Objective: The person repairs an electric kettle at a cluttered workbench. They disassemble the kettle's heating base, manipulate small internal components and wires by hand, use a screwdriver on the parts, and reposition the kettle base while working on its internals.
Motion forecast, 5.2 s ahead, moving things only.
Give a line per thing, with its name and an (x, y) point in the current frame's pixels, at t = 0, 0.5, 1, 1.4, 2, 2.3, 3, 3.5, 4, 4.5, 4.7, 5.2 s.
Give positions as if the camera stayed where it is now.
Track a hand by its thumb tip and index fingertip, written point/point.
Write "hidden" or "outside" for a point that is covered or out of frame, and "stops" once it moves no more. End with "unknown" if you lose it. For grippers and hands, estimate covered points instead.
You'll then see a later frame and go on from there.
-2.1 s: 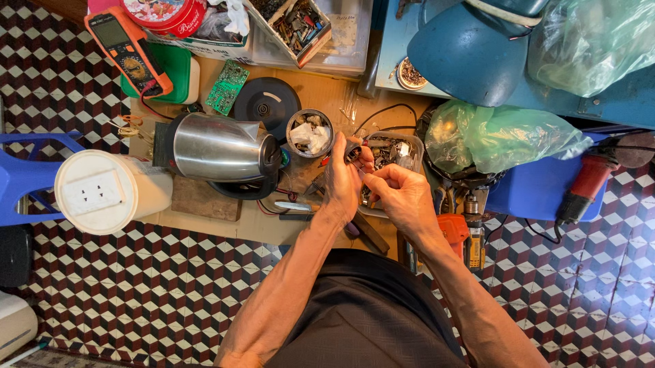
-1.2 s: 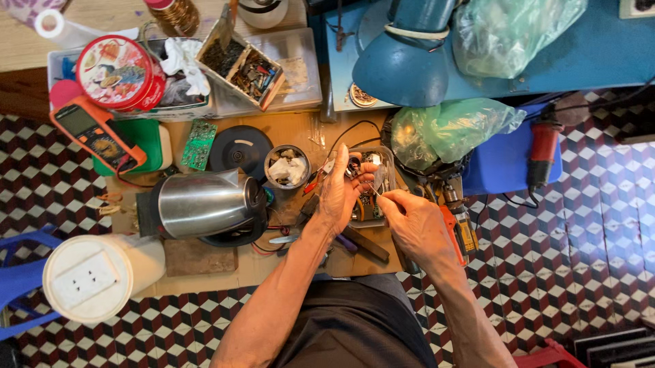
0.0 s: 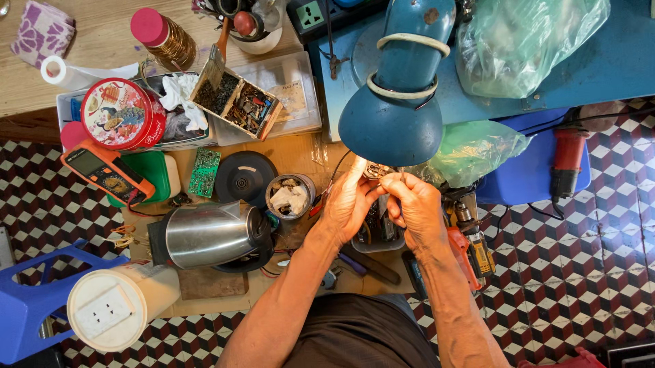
small round black kettle connector: (375, 170) (374, 171) (374, 170) (369, 174) (373, 177) (370, 176) (357, 175) (360, 174) (356, 171) stops
small thin metal tool: (400, 174) (400, 175) (399, 177) (390, 179) (392, 183) (386, 182) (376, 189) (377, 191) (374, 185) (372, 184) (373, 183) (381, 184)
left hand: (359, 156)/(376, 159) (359, 159)/(378, 162) (359, 159)/(376, 165) (352, 158)/(372, 166) (357, 161)/(381, 167) (355, 161)/(375, 166) (345, 162)/(363, 158) (351, 165)/(366, 158) (344, 160)/(362, 152) (344, 162)/(360, 154) (342, 159)/(360, 156) (339, 159)/(362, 168)
right hand: (388, 179)/(384, 181) (387, 179)/(383, 184) (384, 179)/(380, 188) (392, 176)/(386, 178) (392, 178)/(389, 183) (389, 187)/(386, 182) (384, 199)/(382, 181) (384, 196)/(381, 180) (378, 192)/(374, 179) (375, 193)/(372, 182) (377, 187)/(373, 175) (392, 187)/(385, 180)

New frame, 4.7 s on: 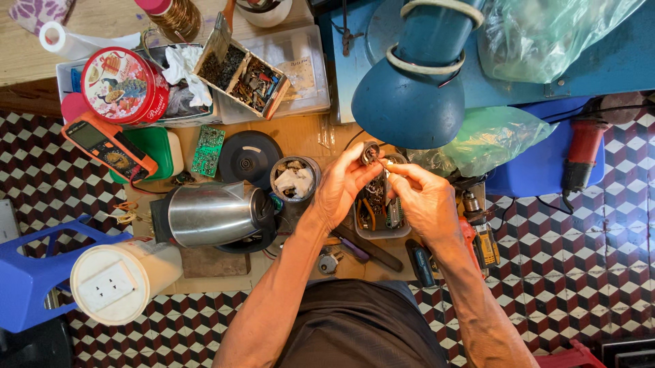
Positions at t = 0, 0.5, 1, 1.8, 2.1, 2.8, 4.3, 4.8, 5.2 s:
small round black kettle connector: (370, 153) (368, 158) (364, 159) (358, 163) (359, 163) (349, 171) (344, 174) (343, 173) (335, 174)
small thin metal tool: (386, 173) (394, 174) (387, 174) (380, 167) (381, 168) hidden hidden hidden (344, 165)
left hand: (355, 146)/(373, 143) (351, 146)/(374, 155) (348, 145)/(370, 156) (368, 173)/(359, 152) (367, 173)/(358, 155) (361, 177)/(349, 161) (355, 182)/(347, 167) (354, 178)/(345, 163) (345, 178)/(329, 165)
right hand: (390, 177)/(386, 164) (406, 177)/(398, 170) (396, 175)/(391, 166) (389, 174)/(381, 170) (388, 173)/(380, 168) (379, 168)/(370, 174) (368, 167)/(368, 173) (365, 167)/(366, 172) (348, 172)/(353, 179)

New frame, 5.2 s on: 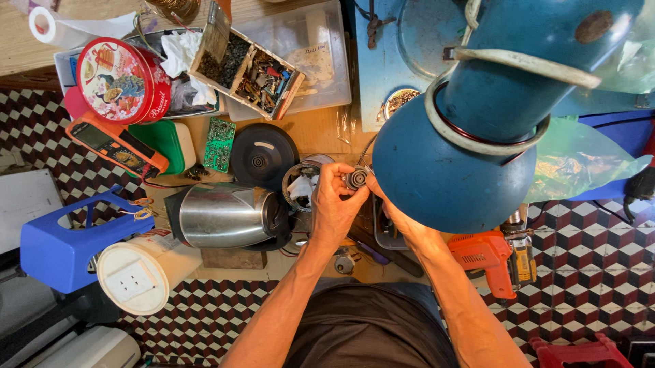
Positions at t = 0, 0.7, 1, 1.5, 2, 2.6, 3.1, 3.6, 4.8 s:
small thin metal tool: (367, 171) (362, 169) (364, 169) (364, 172) (364, 172) (365, 172) (365, 172) hidden (370, 184)
left hand: (368, 185)/(350, 169) (362, 186)/(342, 173) (364, 186)/(344, 173) (370, 191)/(348, 175) (379, 196)/(352, 179) (374, 196)/(356, 180) (375, 198)/(361, 178) (375, 198)/(362, 177) (335, 173)/(353, 173)
right hand: (371, 180)/(377, 187) (361, 178)/(361, 178) (365, 178)/(367, 182) (369, 177)/(372, 187) (375, 181)/(381, 193) (375, 178)/(380, 185) (376, 178)/(375, 183) (376, 179)/(373, 177) (382, 198)/(374, 186)

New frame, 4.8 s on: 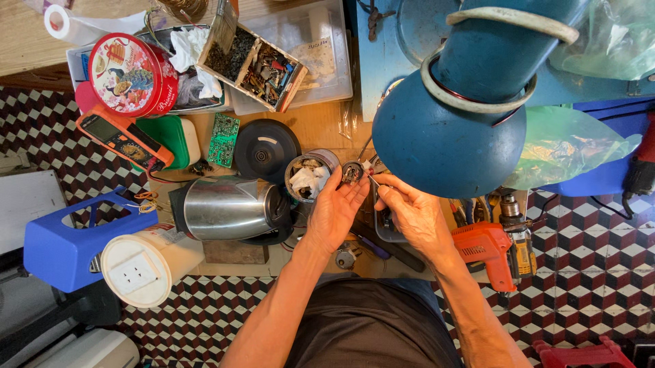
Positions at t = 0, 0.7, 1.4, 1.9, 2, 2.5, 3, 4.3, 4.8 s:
small thin metal tool: (372, 177) (365, 177) (366, 178) (368, 179) (368, 179) (365, 179) (363, 180) (357, 178) (354, 175)
left hand: (337, 167)/(355, 167) (336, 165)/(354, 164) (338, 166)/(357, 165) (339, 170)/(357, 166) (338, 170)/(357, 166) (339, 167)/(358, 164) (339, 169)/(356, 164) (337, 171)/(347, 162) (349, 176)/(342, 151)
right hand: (383, 190)/(375, 179) (376, 188)/(369, 178) (375, 188)/(367, 177) (377, 188)/(370, 178) (378, 189)/(372, 178) (374, 188)/(367, 177) (371, 189)/(363, 179) (368, 186)/(361, 177) (362, 183)/(356, 174)

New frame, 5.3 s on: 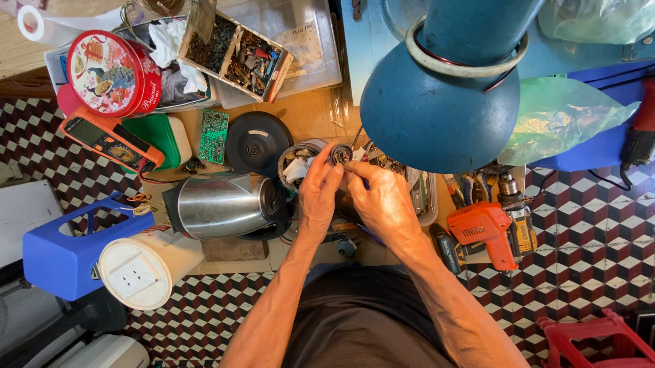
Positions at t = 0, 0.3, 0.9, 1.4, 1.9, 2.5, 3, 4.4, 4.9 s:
small round black kettle connector: (341, 154) (341, 154) (342, 155) (343, 153) (344, 155) (342, 154) (342, 155) (344, 155) (368, 156)
small thin metal tool: (346, 165) (346, 165) (346, 165) (347, 163) (349, 164) (349, 163) (349, 163) (364, 155) hidden
left hand: (339, 165)/(334, 139) (341, 165)/(336, 139) (340, 165)/(337, 141) (344, 165)/(335, 141) (345, 171)/(336, 142) (343, 167)/(337, 141) (342, 169)/(335, 143) (338, 166)/(341, 145) (371, 176)/(364, 146)
right hand: (351, 171)/(346, 165) (351, 174)/(347, 166) (356, 171)/(350, 164) (355, 171)/(350, 162) (359, 173)/(353, 165) (362, 171)/(353, 161) (356, 170)/(349, 162) (374, 167)/(367, 158) (382, 152)/(386, 153)

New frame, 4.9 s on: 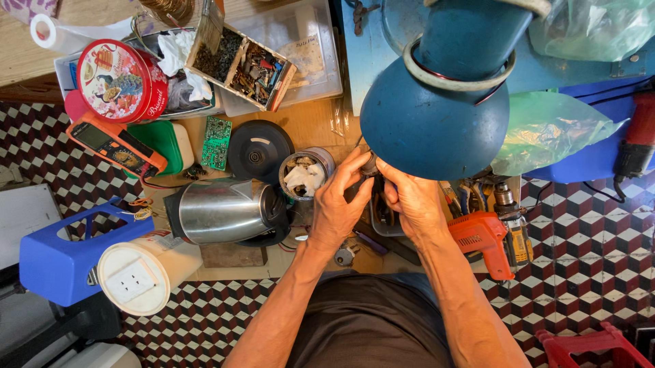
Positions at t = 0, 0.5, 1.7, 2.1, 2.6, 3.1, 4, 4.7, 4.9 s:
small round black kettle connector: (367, 165) (369, 162) (364, 167) (361, 170) (363, 170) (359, 173) (169, 238) (170, 217) (171, 214)
small thin metal tool: hidden hidden hidden (383, 161) (384, 162) (387, 153) (296, 227) hidden hidden
left hand: (370, 184)/(364, 154) (378, 173)/(369, 146) (372, 178)/(359, 156) (371, 181)/(359, 159) (373, 183)/(359, 157) (365, 186)/(352, 161) (175, 238)/(161, 225) (167, 207)/(164, 193) (172, 210)/(173, 195)
right hand: (381, 161)/(384, 162) (397, 157)/(391, 161) (378, 165)/(375, 160) (376, 167)/(373, 157) (377, 167)/(374, 160) (396, 164)/(385, 163) (302, 218)/(306, 202) (243, 191)/(267, 181) (248, 190)/(266, 185)

